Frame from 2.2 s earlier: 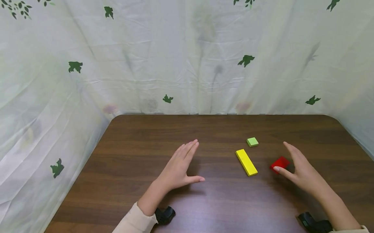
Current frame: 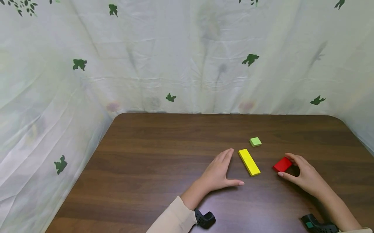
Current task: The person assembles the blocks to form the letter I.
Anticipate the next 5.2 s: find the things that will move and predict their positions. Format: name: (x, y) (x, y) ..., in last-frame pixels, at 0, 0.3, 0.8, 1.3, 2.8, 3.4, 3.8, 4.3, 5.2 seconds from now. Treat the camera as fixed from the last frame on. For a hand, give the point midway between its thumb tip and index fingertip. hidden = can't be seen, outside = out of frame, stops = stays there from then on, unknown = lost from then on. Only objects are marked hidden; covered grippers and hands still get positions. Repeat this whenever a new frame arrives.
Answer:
long yellow block: (250, 162) (250, 162) (250, 162) (250, 162) (244, 158) (237, 160) (232, 161) (226, 165) (222, 167)
left hand: (232, 165) (235, 164) (241, 163) (242, 161) (236, 158) (230, 160) (224, 161) (219, 164) (214, 166)

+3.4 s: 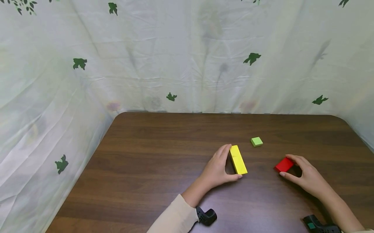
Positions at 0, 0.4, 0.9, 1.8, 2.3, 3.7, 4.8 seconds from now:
long yellow block: (238, 160) (232, 161) (227, 165) (223, 168) stops
red rectangular block: (285, 165) (285, 165) (285, 165) (285, 165) (285, 166) (276, 162) (254, 166)
left hand: (230, 160) (225, 161) (220, 164) (215, 166) (215, 164) unknown

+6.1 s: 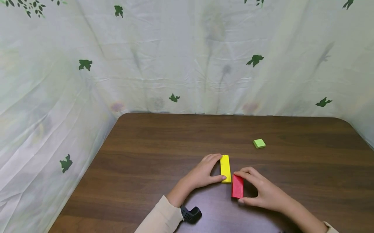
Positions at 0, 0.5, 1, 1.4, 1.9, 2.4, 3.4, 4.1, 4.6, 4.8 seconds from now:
red rectangular block: (238, 186) (234, 193) (232, 198) (230, 200) (230, 199) (228, 196) stops
right hand: (231, 187) (227, 193) (224, 199) (222, 201) (224, 202) (222, 198) stops

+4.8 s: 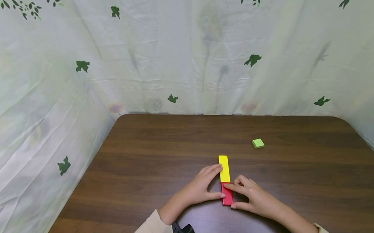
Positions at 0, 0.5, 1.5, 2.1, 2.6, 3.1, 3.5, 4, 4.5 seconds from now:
right hand: (222, 196) (222, 195) (232, 165) (241, 151) (247, 144) (251, 141) stops

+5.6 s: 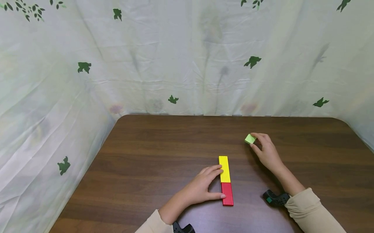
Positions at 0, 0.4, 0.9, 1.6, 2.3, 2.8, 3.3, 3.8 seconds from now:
small green square block: (250, 139) (244, 139) (237, 141) (229, 143) (225, 145) (223, 147) (222, 149) hidden
right hand: (245, 140) (240, 139) (232, 141) (224, 143) (220, 145) (219, 147) (218, 149) unknown

